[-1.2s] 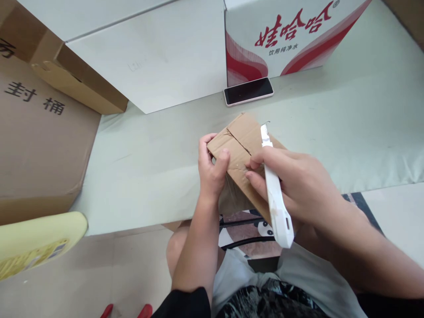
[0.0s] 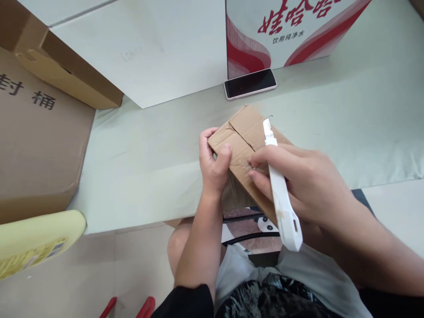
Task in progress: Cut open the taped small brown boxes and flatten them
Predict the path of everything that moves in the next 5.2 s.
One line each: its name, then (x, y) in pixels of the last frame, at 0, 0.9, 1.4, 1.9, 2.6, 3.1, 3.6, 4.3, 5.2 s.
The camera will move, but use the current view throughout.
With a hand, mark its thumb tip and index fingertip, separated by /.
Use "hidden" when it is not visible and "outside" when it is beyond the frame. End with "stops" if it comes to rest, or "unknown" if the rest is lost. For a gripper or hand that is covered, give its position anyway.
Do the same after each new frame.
white utility knife: (280, 187) (280, 187) (272, 181) stops
right hand: (251, 170)/(257, 175) (252, 170)/(256, 172) (253, 171)/(253, 172) (254, 175)/(252, 177) (252, 174)/(254, 173) (251, 174)/(261, 170) (256, 173)/(264, 166) stops

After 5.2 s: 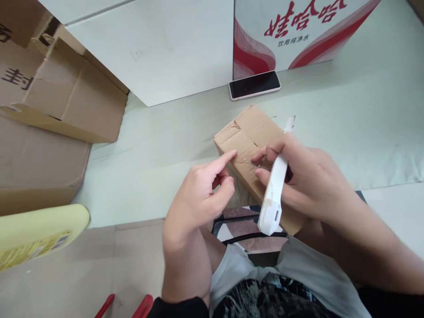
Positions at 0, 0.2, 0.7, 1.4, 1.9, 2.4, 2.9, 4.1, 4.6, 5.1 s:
right hand: (258, 170)/(267, 164) (258, 171)/(266, 166) (258, 171)/(265, 167) (258, 172)/(263, 169) (258, 173)/(262, 169) (258, 173)/(260, 171) stops

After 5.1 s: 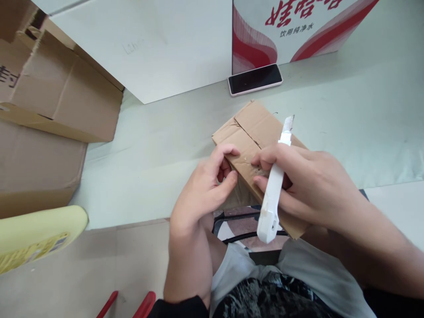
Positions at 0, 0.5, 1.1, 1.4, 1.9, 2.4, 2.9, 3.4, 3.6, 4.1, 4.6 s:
small brown cardboard box: (260, 162) (260, 161) (260, 160) (260, 160) (260, 161) (260, 160) (261, 161) (237, 165) (224, 166) (260, 149) (247, 156)
white utility knife: (275, 181) (275, 181) (276, 180) (277, 180) (276, 180) (276, 180) (278, 180) (355, 129) (285, 163) outside (292, 185)
left hand: (234, 172)/(239, 157) (235, 173)/(240, 158) (235, 173)/(241, 157) (235, 173)/(241, 157) (235, 173)/(241, 157) (235, 171)/(238, 150) (252, 162)/(226, 129) (206, 147)/(194, 129) (171, 142)/(190, 143) (202, 147)/(201, 141) (232, 171)/(221, 124)
right hand: (260, 172)/(261, 172) (261, 173)/(262, 173) (260, 173)/(263, 176) (262, 173)/(261, 176) (261, 175)/(262, 177) (261, 173)/(264, 178) (261, 173)/(268, 177) (312, 130)/(316, 123) (259, 163)/(268, 153) (360, 136)/(349, 124) (264, 187)/(277, 172)

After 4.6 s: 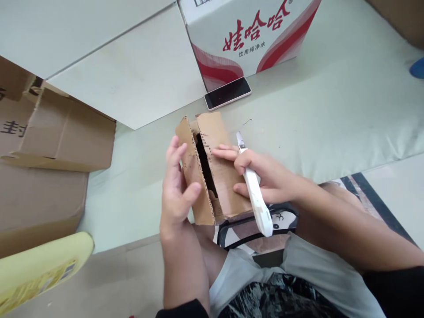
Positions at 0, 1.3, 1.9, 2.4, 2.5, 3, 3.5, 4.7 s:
small brown cardboard box: (213, 170) (237, 177) (252, 162) (253, 158) stops
white utility knife: (254, 189) (268, 174) (412, 107) (309, 135) (306, 132) (314, 151) (316, 148) (321, 163)
left hand: (201, 185)/(190, 145) (215, 165)/(210, 154) (231, 171)/(225, 146) (237, 171)/(232, 146) stops
right hand: (233, 194)/(241, 180) (237, 173)/(252, 151) (358, 75)/(352, 125) (279, 116)/(266, 134) (285, 114)/(273, 131) (264, 146)/(265, 152) (265, 148)/(266, 152) (267, 157)/(271, 154)

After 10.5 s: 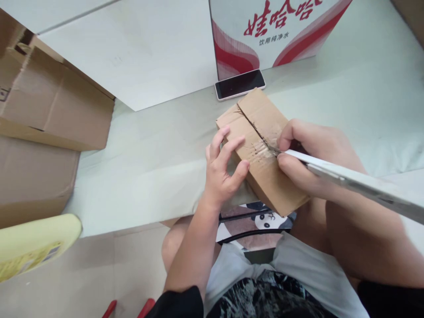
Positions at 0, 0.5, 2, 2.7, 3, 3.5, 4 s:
white utility knife: (344, 177) (357, 173) (360, 170) (349, 176) (350, 170) (357, 166) (352, 171)
right hand: (283, 157)/(286, 154) (285, 156)/(289, 153) (286, 158)/(294, 156) (285, 161)/(296, 160) (287, 159)/(293, 158) (288, 157)/(295, 155) (284, 156)/(289, 155)

